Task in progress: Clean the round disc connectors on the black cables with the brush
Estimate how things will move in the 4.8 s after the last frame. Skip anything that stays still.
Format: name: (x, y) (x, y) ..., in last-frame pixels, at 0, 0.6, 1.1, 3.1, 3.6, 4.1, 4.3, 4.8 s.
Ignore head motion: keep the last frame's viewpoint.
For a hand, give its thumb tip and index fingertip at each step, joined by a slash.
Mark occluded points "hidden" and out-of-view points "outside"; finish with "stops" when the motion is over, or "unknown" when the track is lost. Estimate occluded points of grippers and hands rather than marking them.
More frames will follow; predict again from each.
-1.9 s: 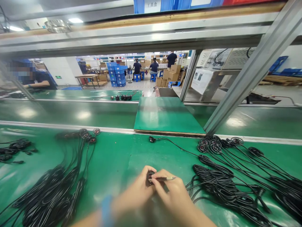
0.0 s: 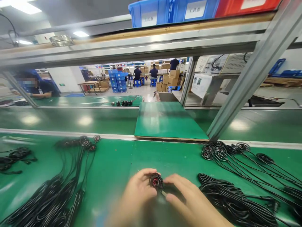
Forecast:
black cable with round disc connector: (156, 181) (155, 180) (154, 180) hidden hidden (153, 187) stops
left hand: (159, 191)/(156, 172) (155, 184)/(156, 172) (156, 185)/(158, 171) unknown
right hand: (167, 192)/(165, 187) (171, 192)/(165, 187) (172, 192)/(168, 194) unknown

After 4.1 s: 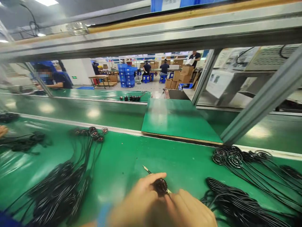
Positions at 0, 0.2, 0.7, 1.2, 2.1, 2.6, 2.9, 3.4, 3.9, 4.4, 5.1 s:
thin black brush with pale tips: (152, 175) (152, 175) (152, 175) (152, 175) (152, 175) (152, 175) (152, 175) (152, 175) (174, 161) (203, 200) (165, 197)
black cable with round disc connector: (160, 186) (160, 186) (158, 187) (158, 189) (157, 188) (160, 191) (161, 199) (164, 192) (164, 191) (163, 188) (164, 191)
left hand: (160, 194)/(165, 175) (162, 191)/(163, 175) (164, 194)/(165, 182) (163, 194)/(163, 188) (163, 193)/(163, 189) (163, 198)/(168, 199) (165, 203)/(168, 204) (169, 202)/(171, 186) (169, 209)/(169, 180) (174, 207)/(168, 178) (168, 203)/(169, 184)

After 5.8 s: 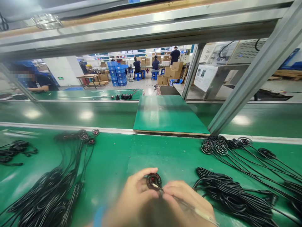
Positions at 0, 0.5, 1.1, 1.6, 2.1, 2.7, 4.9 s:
thin black brush with pale tips: (182, 202) (156, 192) (188, 193) (178, 186) (196, 166) (184, 167) (167, 161)
black cable with round disc connector: (154, 181) (155, 185) (155, 181) (156, 188) (156, 182) (151, 182) hidden
bunch of black cables with silver-black discs: (237, 179) (237, 179) (237, 179) (237, 179) (237, 179) (237, 179) outside
left hand: (161, 198)/(157, 171) (159, 196)/(160, 175) (162, 194)/(156, 171) (162, 201)/(163, 182) (163, 196)/(157, 174) (157, 190)/(154, 173) unknown
right hand: (167, 196)/(165, 196) (156, 205)/(154, 211) (171, 183)/(171, 185) (164, 183)/(164, 191) (184, 163)/(181, 160) (175, 165)/(172, 160) outside

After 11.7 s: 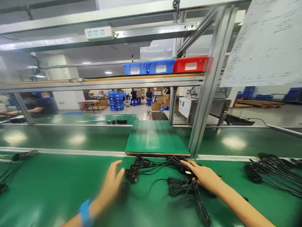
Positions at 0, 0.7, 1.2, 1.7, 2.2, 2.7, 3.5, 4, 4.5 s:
right hand: (200, 177)/(181, 162) (195, 206)/(184, 194) (179, 202)/(179, 185) (141, 221)/(142, 213) (194, 192)/(189, 187) unknown

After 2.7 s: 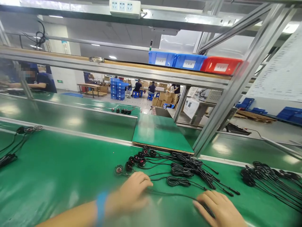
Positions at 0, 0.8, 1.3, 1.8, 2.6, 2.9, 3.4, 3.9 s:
black cable with round disc connector: (147, 190) (144, 185) (146, 185) (146, 183) (144, 188) (145, 186) (145, 185) (147, 191)
left hand: (146, 199)/(153, 188) (141, 196)/(144, 179) (145, 191)/(146, 181) (147, 185)/(150, 183) (142, 184)/(145, 181) (142, 185)/(145, 180) (145, 189)/(148, 180) (151, 196)/(152, 187)

